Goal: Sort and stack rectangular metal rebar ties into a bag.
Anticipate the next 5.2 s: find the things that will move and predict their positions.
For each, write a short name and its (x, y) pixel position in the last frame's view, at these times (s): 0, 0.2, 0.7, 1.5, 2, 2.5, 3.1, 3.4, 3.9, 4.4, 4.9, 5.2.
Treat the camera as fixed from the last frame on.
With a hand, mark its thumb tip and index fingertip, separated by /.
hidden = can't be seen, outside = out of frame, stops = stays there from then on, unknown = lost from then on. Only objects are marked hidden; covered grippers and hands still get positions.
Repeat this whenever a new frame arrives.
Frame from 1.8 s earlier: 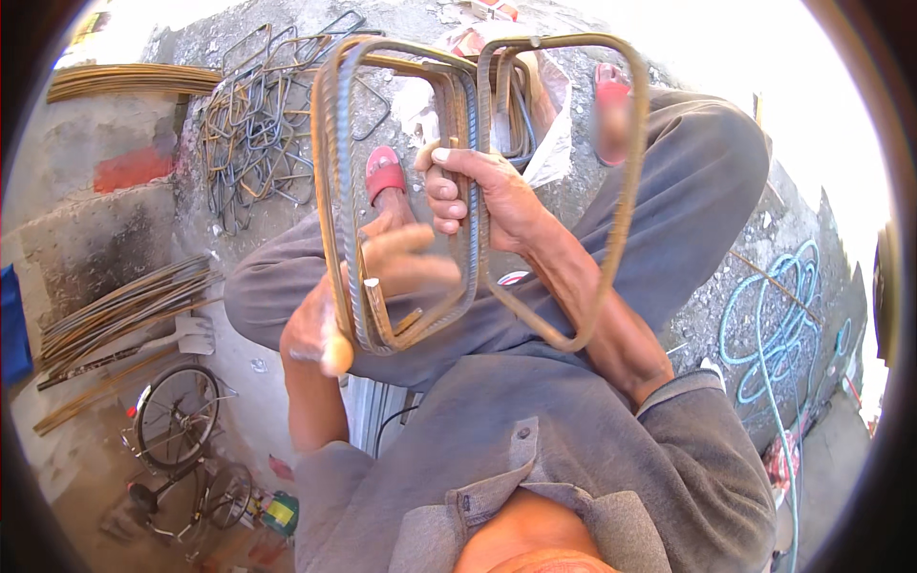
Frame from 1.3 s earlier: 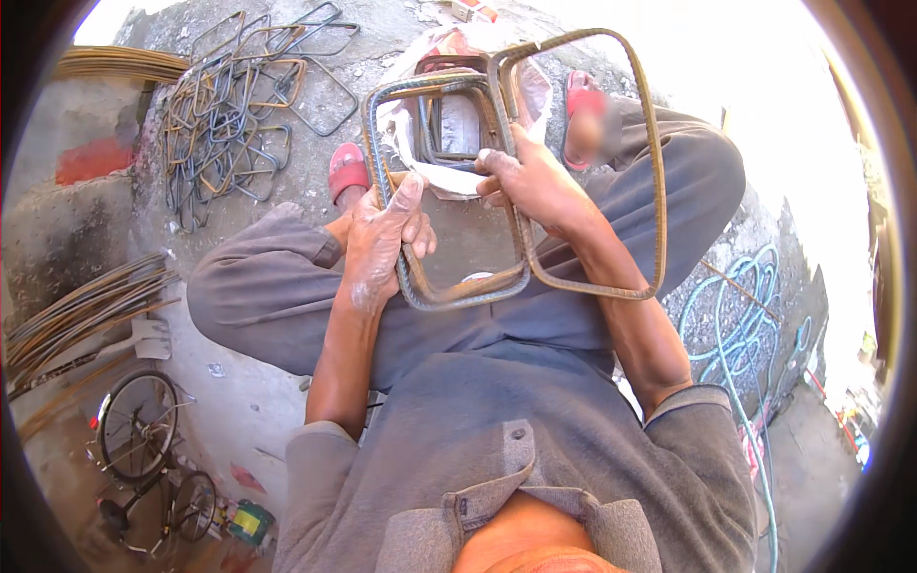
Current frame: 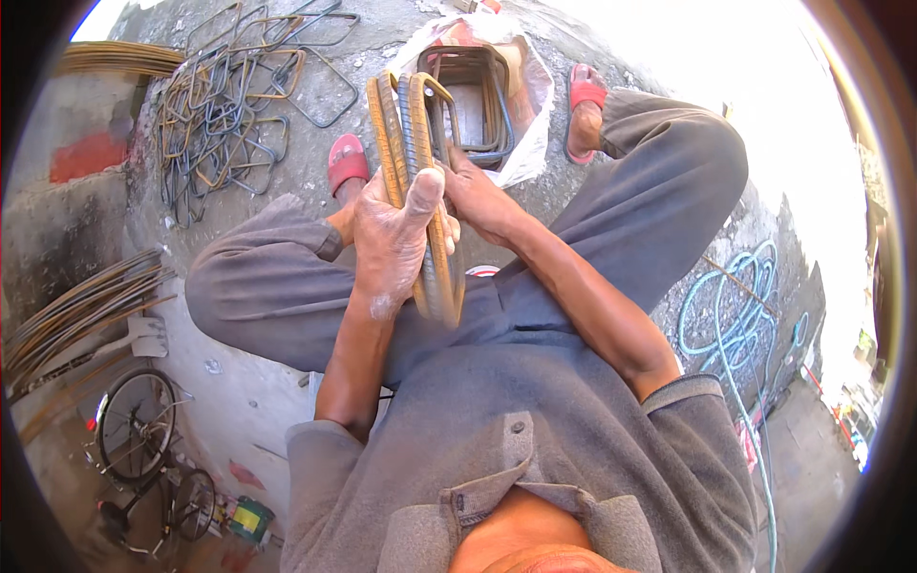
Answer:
thick bundle of rectangular rebar ties: (418, 193) (433, 174) (461, 116) (467, 109) stops
small bundle of rectangular rebar ties: hidden hidden hidden hidden hidden hidden hidden hidden (232, 120) (236, 118) (254, 167) (211, 145)
white woven sack: (480, 103) (480, 103) (480, 103) (480, 103) (480, 103) (467, 102) (457, 97) (445, 93) (460, 101) (468, 104) (444, 99) (434, 95)
left hand: (433, 170)/(438, 175) (456, 123)/(458, 137) (419, 77)/(430, 97) (432, 108)/(422, 102) (433, 118)/(413, 90) (411, 101)/(376, 88) (360, 61)/(334, 73) (219, 120)/(211, 109) (242, 145)/(224, 122) (234, 155)/(222, 132) (244, 166)/(240, 153) (193, 146)/(185, 126)
right hand: (434, 158)/(420, 168) (457, 135)/(421, 154) (493, 105)/(496, 113) (495, 107)/(502, 108) (491, 61)/(512, 56) (541, 88)/(548, 93) (532, 82)/(555, 83) (524, 79)/(550, 81) (529, 81)/(562, 85) (525, 92)/(568, 96) (509, 87)/(538, 80) (499, 57)/(518, 32)

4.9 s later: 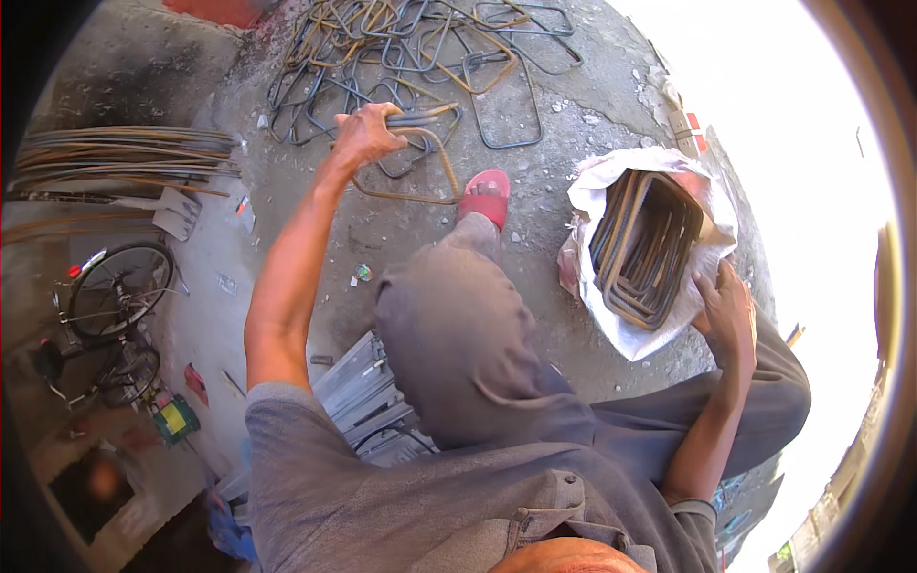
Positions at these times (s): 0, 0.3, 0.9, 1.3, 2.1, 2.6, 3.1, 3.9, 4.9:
small bundle of rectangular rebar ties: (405, 148) (408, 122) (729, 259) (726, 265) (766, 267) (727, 284) (713, 333) (649, 250) (651, 248)
white woven sack: (651, 251) (664, 268) (694, 314) stops
left hand: (397, 141)/(397, 121) (391, 111)/(387, 70) (839, 316)/(794, 156) (843, 170)/(781, 200) (741, 106)/(740, 108) (807, 241)/(775, 170) (859, 232)/(836, 296) (642, 237)/(635, 231) (623, 226)/(612, 207)
right hand: (698, 276)/(716, 278) (725, 274)/(743, 250) (776, 225)/(750, 170) (786, 208)/(747, 177) (843, 306)/(817, 233) (800, 201)/(763, 127) (767, 193)/(729, 180) (663, 258)/(666, 254) (681, 235)/(686, 234)

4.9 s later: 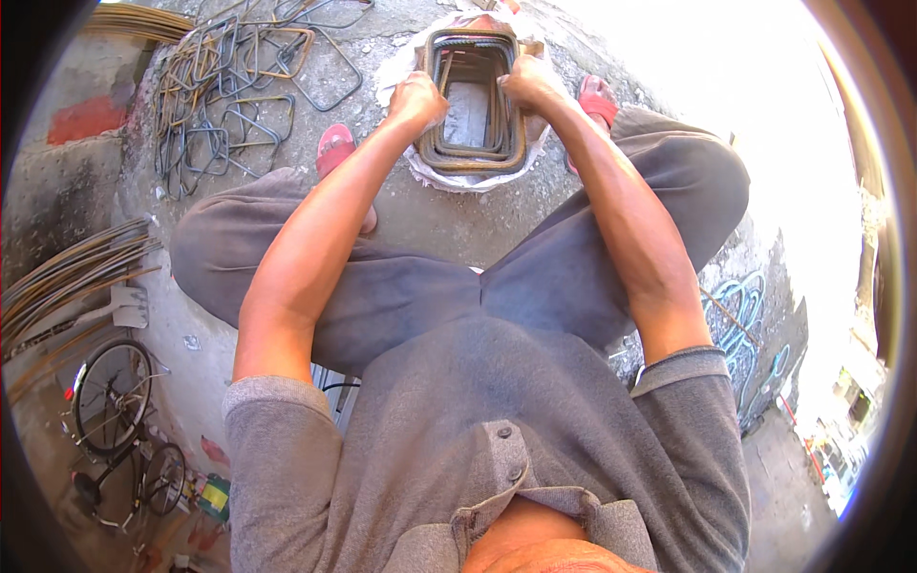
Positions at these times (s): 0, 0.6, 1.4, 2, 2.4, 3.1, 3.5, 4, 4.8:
gray rectangular rebar tie: (327, 72) (327, 72) (327, 72) (327, 72) (320, 75) (171, 39) (389, 40) (452, 94) (459, 109)
white woven sack: (467, 103) (471, 109) (457, 109) (427, 85) (430, 80) (453, 77) (481, 91) (507, 84) (487, 85)
left hand: (436, 102)/(422, 94) (427, 102)/(412, 90) (389, 146)/(368, 152) (345, 88)/(342, 98) (358, 105)/(346, 97) outside outside (442, 39)/(438, 59) (449, 55)/(437, 49)
right hand: (503, 79)/(515, 78) (550, 169)/(552, 173) (512, 129)/(525, 136) (526, 140)/(549, 155) (517, 142)/(538, 153) (516, 140)/(530, 150) (510, 134)/(524, 146) (511, 132)/(524, 141) (511, 142)/(519, 149)

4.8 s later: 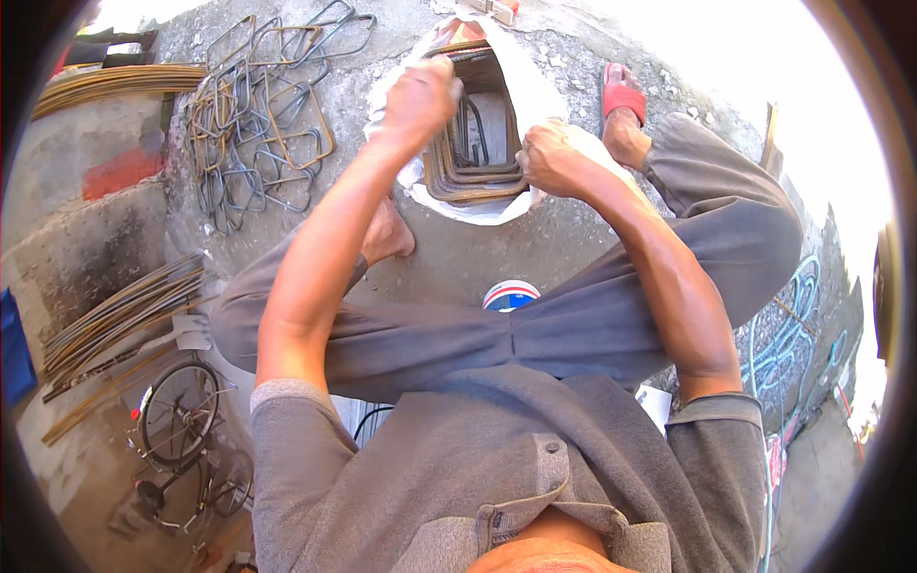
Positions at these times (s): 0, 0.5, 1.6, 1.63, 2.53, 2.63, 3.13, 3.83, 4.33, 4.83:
rusty rectangular rebar tie: (301, 126) (296, 130) (291, 104) (322, 100) (471, 122) (462, 121) (468, 118) (467, 127) (474, 129) (478, 126)
white woven sack: (468, 122) (459, 129) (449, 123) (456, 122) (459, 120) (456, 121) stops
left hand: (446, 76)/(433, 71) (330, 152)/(314, 150) (233, 53)/(261, 65) (243, 50)/(275, 62) (487, 104)/(462, 106) (474, 101)/(453, 107) (472, 92)/(469, 108) (460, 92)/(453, 92) (465, 110)/(456, 98) (476, 89)/(462, 86)
right hand: (526, 158)/(537, 164) (532, 164)/(554, 173) (521, 158)/(539, 162) (519, 159)/(539, 163) (519, 158)/(528, 159) stops

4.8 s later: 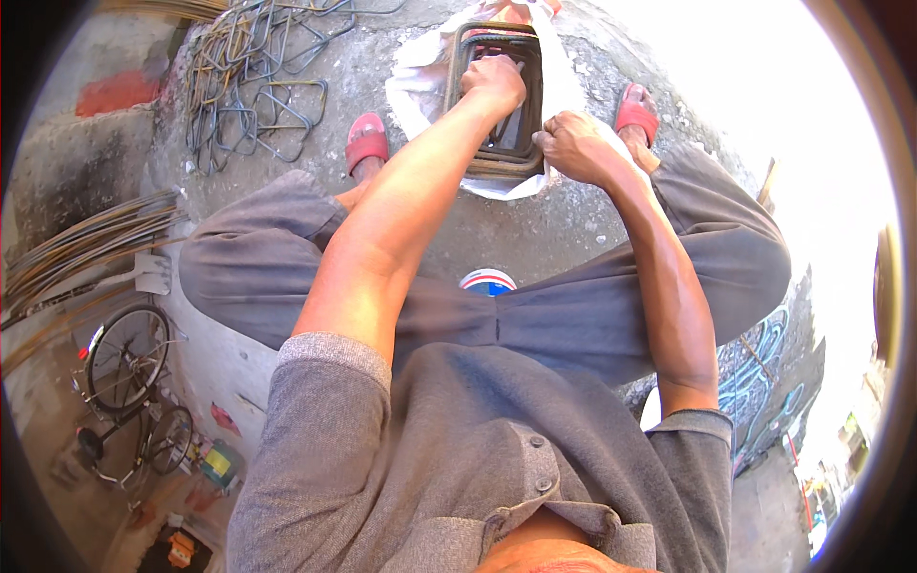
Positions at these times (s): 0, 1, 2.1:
rusty rectangular rebar tie: (503, 109) (486, 113) (488, 88)
left hand: (508, 74)/(495, 70) (486, 73)/(471, 56) (284, 72)/(274, 84)
right hand: (537, 144)/(552, 146) (536, 143)/(548, 153) (548, 142)/(569, 158)

